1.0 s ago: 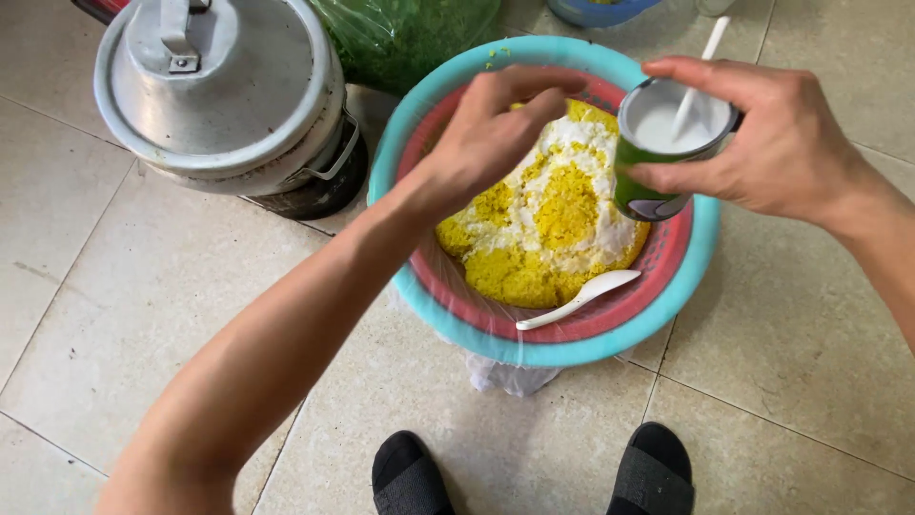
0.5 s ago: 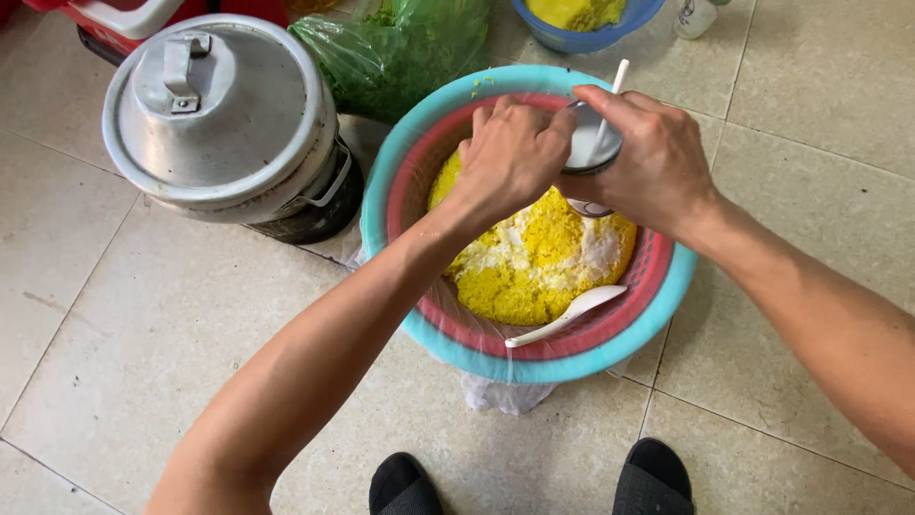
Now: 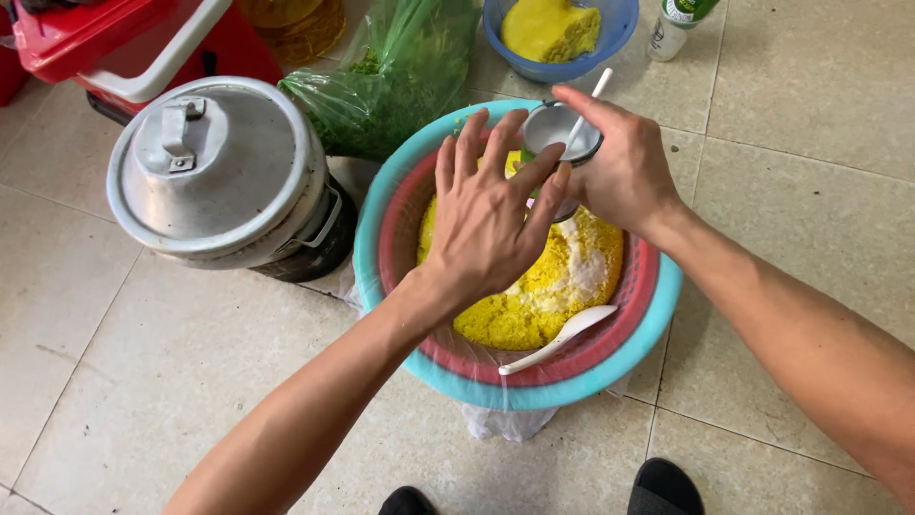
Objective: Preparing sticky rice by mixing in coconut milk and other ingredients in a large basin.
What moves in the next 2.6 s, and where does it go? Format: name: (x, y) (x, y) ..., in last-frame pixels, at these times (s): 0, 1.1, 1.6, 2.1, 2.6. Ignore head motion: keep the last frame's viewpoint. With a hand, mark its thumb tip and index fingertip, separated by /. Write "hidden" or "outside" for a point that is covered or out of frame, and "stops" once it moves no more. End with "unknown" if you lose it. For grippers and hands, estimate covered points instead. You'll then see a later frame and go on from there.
open green coconut milk can: (558, 160) (713, 93) (714, 73) stops
white plastic rice paddle: (563, 336) (556, 372) (572, 338) (534, 249) (548, 244)
small white plastic spoon: (586, 112) (755, 57) (737, 55) (703, 53) hidden
left hand: (559, 184)/(560, 153) (513, 393)/(501, 382) (522, 377)/(523, 368) (498, 291)/(504, 305) (365, 264)/(340, 237)
right hand: (551, 165)/(561, 88) (701, 88)/(754, 44) (708, 121)/(763, 67) (540, 280)/(521, 294) (559, 251)/(570, 238)

